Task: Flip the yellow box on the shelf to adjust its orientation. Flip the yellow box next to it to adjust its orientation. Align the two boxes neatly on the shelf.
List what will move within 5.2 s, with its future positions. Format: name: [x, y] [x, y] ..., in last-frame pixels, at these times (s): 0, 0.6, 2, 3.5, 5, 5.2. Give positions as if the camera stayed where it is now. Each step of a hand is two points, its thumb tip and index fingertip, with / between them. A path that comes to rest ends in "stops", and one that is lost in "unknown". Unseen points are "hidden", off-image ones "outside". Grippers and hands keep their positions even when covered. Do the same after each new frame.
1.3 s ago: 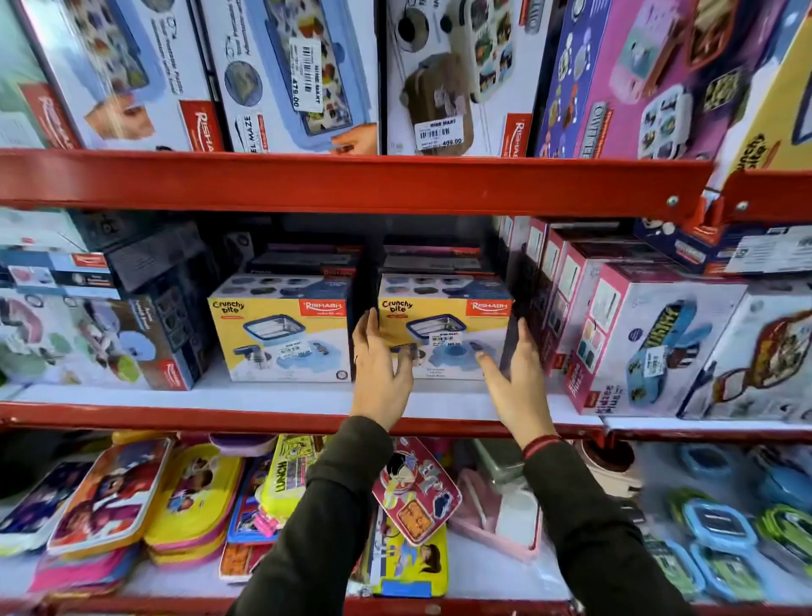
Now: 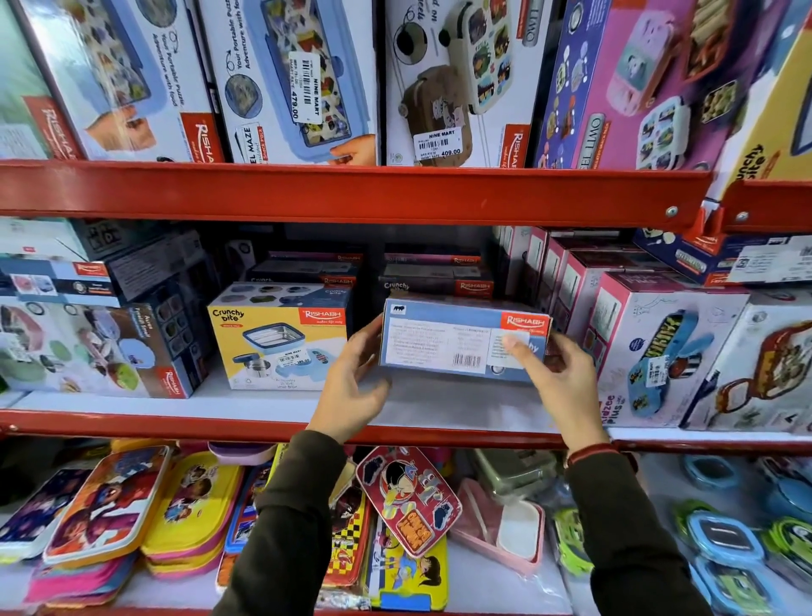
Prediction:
yellow and navy Crunchy Bite box: [464, 337] [443, 336] [436, 340] stops
yellow and navy Crunchy Bite box: [280, 337] [280, 337] [286, 338] [278, 338] [253, 365] [253, 365]
left hand: [387, 380]/[385, 323] [380, 344]/[375, 321] [240, 375]/[232, 352] [219, 339]/[213, 312] [220, 395]/[216, 360] [370, 391]/[356, 339]
right hand: [509, 342]/[517, 339] [490, 360]/[512, 337] [338, 395]/[355, 362] [339, 349]/[349, 321] [415, 377]/[427, 353] [484, 355]/[502, 337]

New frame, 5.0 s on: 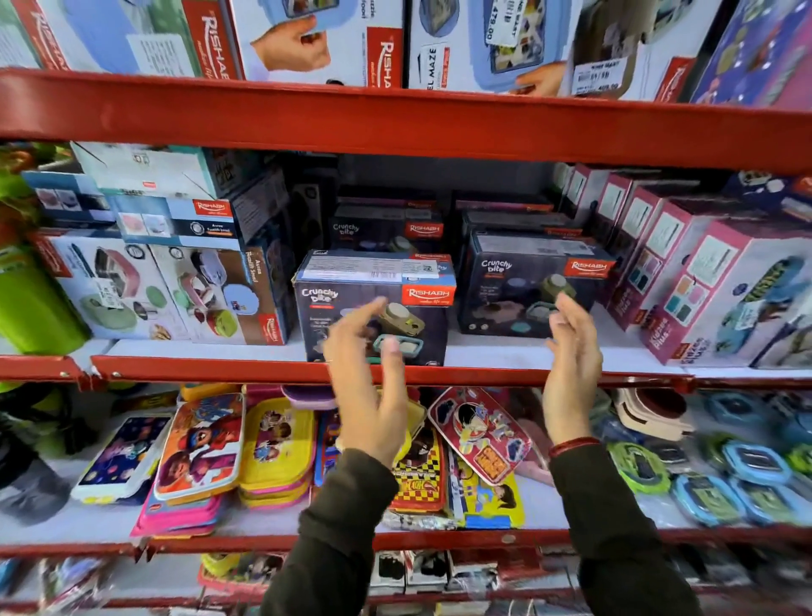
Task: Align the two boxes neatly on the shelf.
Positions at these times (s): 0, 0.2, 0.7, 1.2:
yellow and navy Crunchy Bite box: [533, 288] [533, 288] [540, 289] [562, 315]
left hand: [389, 335]/[383, 301] [527, 331]/[504, 282] [505, 266]/[475, 267] [527, 320]/[491, 293]
right hand: [555, 319]/[554, 297] [610, 298]/[619, 282] [621, 275]/[606, 271] [658, 312]/[635, 302]

